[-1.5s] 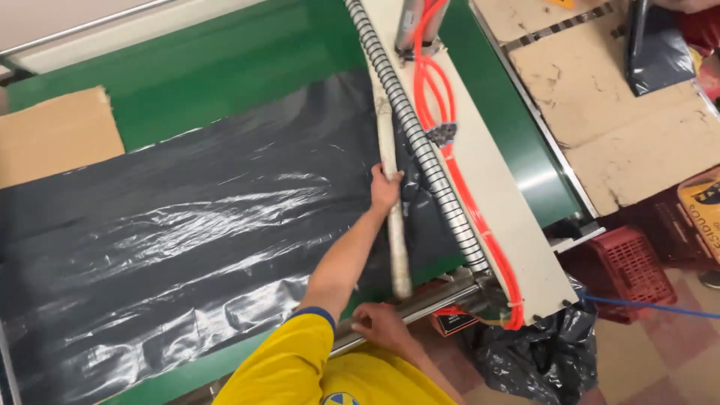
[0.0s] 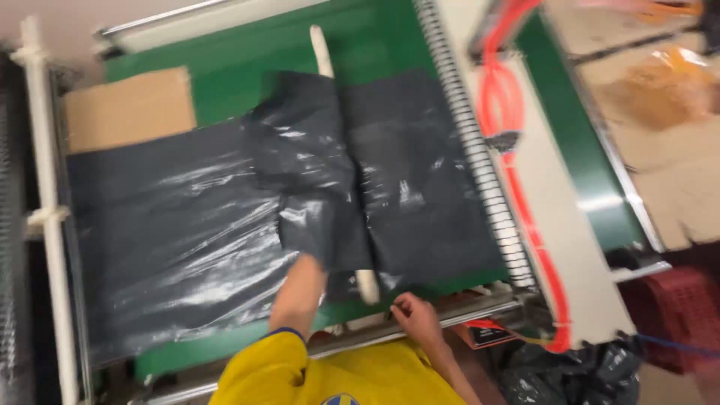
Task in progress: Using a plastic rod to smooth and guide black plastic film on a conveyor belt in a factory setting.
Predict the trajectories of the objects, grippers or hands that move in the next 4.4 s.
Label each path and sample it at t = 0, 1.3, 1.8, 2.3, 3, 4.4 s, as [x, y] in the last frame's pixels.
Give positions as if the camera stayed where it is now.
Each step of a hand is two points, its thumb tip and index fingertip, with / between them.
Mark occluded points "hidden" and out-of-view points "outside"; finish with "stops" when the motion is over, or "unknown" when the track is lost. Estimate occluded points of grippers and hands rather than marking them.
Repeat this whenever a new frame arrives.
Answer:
white plastic rod: [344, 166] [103, 257] [401, 166] [229, 211] [147, 263] [1, 323]
black plastic film sheets: [287, 214] [292, 218] [249, 226] [254, 231] [284, 227] [284, 227]
left hand: [304, 184]/[311, 189] [132, 264]/[110, 263] [413, 173]/[399, 168] [253, 232]/[231, 223] [161, 266]/[137, 261] [26, 320]/outside
right hand: [393, 309]/[396, 306] [367, 295]/[370, 288] [426, 322]/[430, 313] [408, 284]/[417, 263] [399, 300]/[397, 296] [309, 319]/[309, 313]

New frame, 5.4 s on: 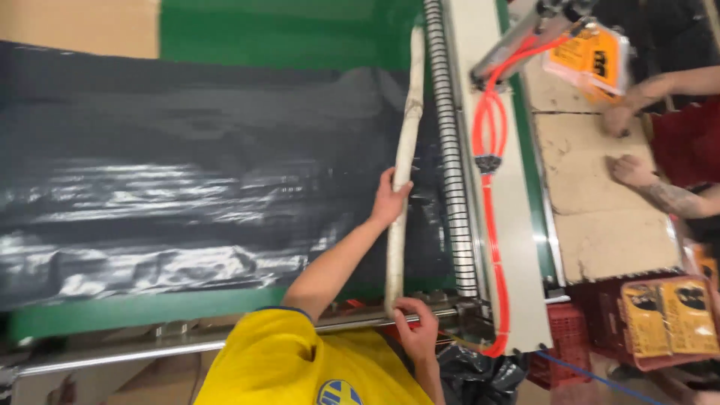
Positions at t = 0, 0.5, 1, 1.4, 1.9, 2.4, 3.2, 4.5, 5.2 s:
white plastic rod: [403, 171] outside [66, 177] [403, 185] [249, 173] outside [394, 172] [113, 161] [319, 191]
black plastic film sheets: [208, 180] [245, 190] [245, 190] [212, 190] [243, 194] [260, 190] [204, 187] [230, 189] [379, 188]
left hand: [407, 185]/[394, 170] [28, 219]/outside [90, 187]/[55, 174] [406, 192]/[396, 177] [255, 185]/[238, 171] outside [399, 178]/[387, 163] [142, 182]/[100, 161] [319, 197]/[307, 187]
right hand: [396, 310]/[395, 304] [299, 275]/[298, 271] [303, 296]/[301, 290] [388, 300]/[387, 295] [377, 265]/[388, 244] [349, 249]/[355, 241] [380, 287]/[379, 284] [313, 310]/[319, 298] [320, 257]/[320, 252]

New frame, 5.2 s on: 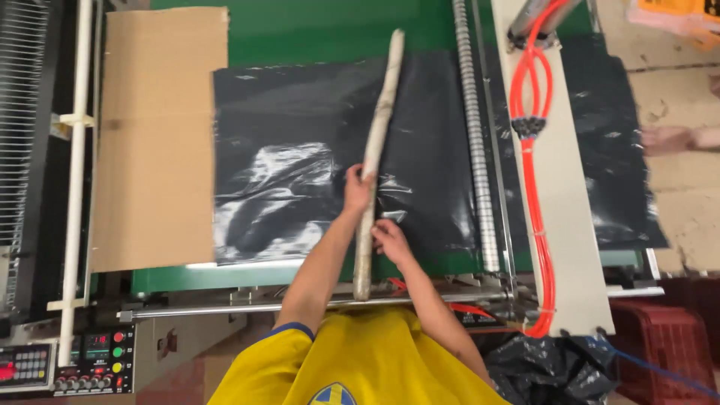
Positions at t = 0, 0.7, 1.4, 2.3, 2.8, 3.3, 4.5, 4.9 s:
white plastic rod: [371, 166] [204, 179] [107, 170] [341, 140] [170, 188] [82, 201] [434, 148] [234, 150]
black plastic film sheets: [428, 158] [649, 132] stops
black plastic film sheets: hidden hidden [190, 161] [299, 157] [290, 159] [296, 158] [272, 167] [290, 169]
left hand: [372, 172]/[361, 164] [225, 195]/[202, 191] [136, 180]/[111, 177] [351, 162]/[334, 152] [199, 208]/[181, 208] [111, 213]/[87, 213] [435, 150]/[424, 141] [248, 170]/[229, 160]
right hand: [372, 228]/[373, 225] [313, 259]/[314, 251] [331, 236]/[328, 231] [438, 215]/[440, 210] [396, 220]/[413, 200] [383, 243]/[402, 223] [411, 252]/[409, 248] [409, 257]/[422, 230]

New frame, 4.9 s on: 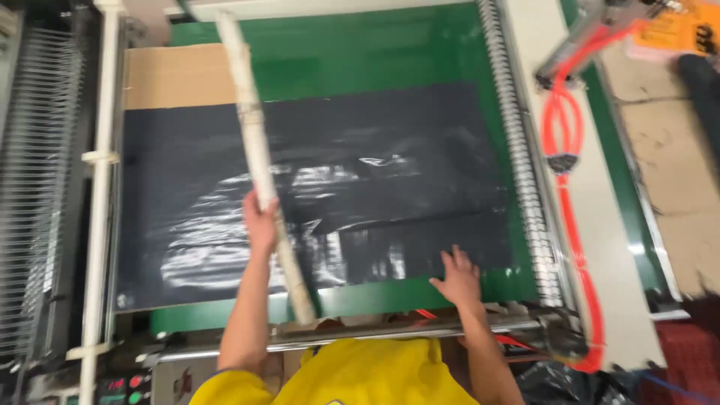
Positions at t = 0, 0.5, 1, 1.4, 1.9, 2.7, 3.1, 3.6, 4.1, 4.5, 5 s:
white plastic rod: [262, 180] [60, 245] [356, 174] [436, 180] [158, 211] [359, 181] [458, 186] [153, 214] [199, 198] [453, 185] [275, 189]
black plastic film sheets: [315, 197] [318, 198] [292, 203] [296, 201] [317, 201] [295, 200] [285, 203] [320, 202] [313, 200] [283, 204] [310, 204]
left hand: [275, 199]/[256, 189] [96, 255]/[58, 252] [358, 189]/[347, 176] [438, 187]/[428, 179] [182, 249]/[161, 242] [365, 193]/[348, 179] [460, 192]/[447, 183] [173, 230]/[147, 223] [215, 204]/[192, 197] [450, 191]/[445, 179] [281, 206]/[266, 195]
right hand: [434, 280]/[445, 253] [360, 285]/[366, 267] [421, 322]/[427, 304] [450, 309]/[455, 300] [433, 265]/[447, 245] [400, 308]/[402, 296] [462, 301]/[463, 298] [422, 260]/[436, 244] [369, 298]/[375, 279] [437, 309]/[442, 294] [434, 284]/[446, 266]

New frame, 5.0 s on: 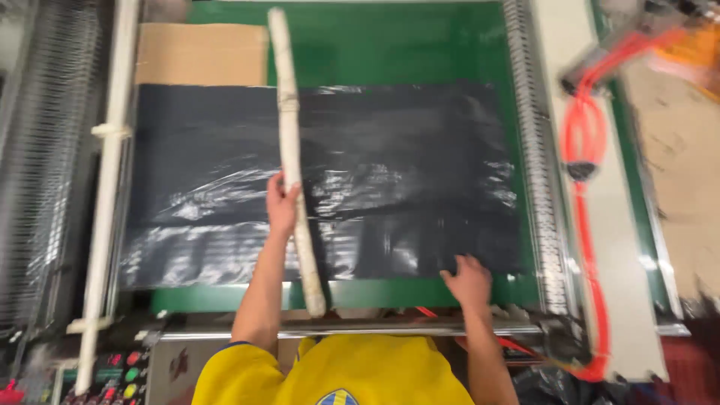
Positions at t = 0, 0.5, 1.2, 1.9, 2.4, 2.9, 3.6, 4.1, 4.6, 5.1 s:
white plastic rod: [292, 169] [112, 206] [463, 178] [189, 182] [167, 182] [464, 182] [167, 194] [199, 182] [469, 188] [255, 180]
black plastic film sheets: [326, 186] [332, 188] [304, 185] [326, 185] [327, 187] [305, 185] [337, 190] [326, 188] [308, 188] [327, 187]
left hand: [298, 186]/[283, 174] [134, 221]/[111, 214] [451, 176]/[460, 172] [203, 204]/[181, 193] [187, 192]/[160, 183] [462, 192]/[452, 178] [182, 212]/[161, 203] [211, 184]/[188, 173] [470, 191]/[460, 179] [263, 196]/[247, 183]
right hand: [444, 273]/[456, 257] [379, 263]/[383, 254] [459, 295]/[459, 286] [441, 266]/[458, 257] [395, 282]/[403, 270] [452, 308]/[457, 298] [408, 263]/[422, 247] [356, 300]/[359, 275] [446, 290]/[443, 282] [443, 262]/[456, 251]

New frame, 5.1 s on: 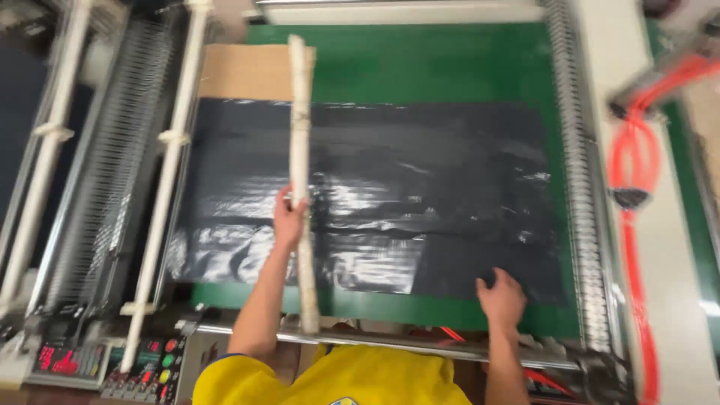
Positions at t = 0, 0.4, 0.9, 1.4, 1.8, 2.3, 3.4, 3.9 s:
white plastic rod: [299, 186] [170, 194] [399, 177] [456, 189] [237, 170] [212, 188] [238, 189] [136, 210]
black plastic film sheets: [366, 197] [375, 203] [350, 194] [348, 206] [368, 205] [363, 201] [357, 203] [357, 204]
left hand: [305, 201]/[292, 188] [186, 206]/[162, 197] [401, 188]/[392, 173] [459, 198]/[447, 183] [250, 190]/[230, 175] [228, 197]/[207, 184] [258, 208]/[234, 196] [164, 230]/[135, 223]
right hand: [479, 280]/[493, 270] [410, 278]/[420, 264] [476, 330]/[483, 320] [478, 316]/[497, 295] [454, 286]/[469, 277] [396, 309]/[401, 296] [425, 220]/[443, 193] [403, 255]/[409, 248]

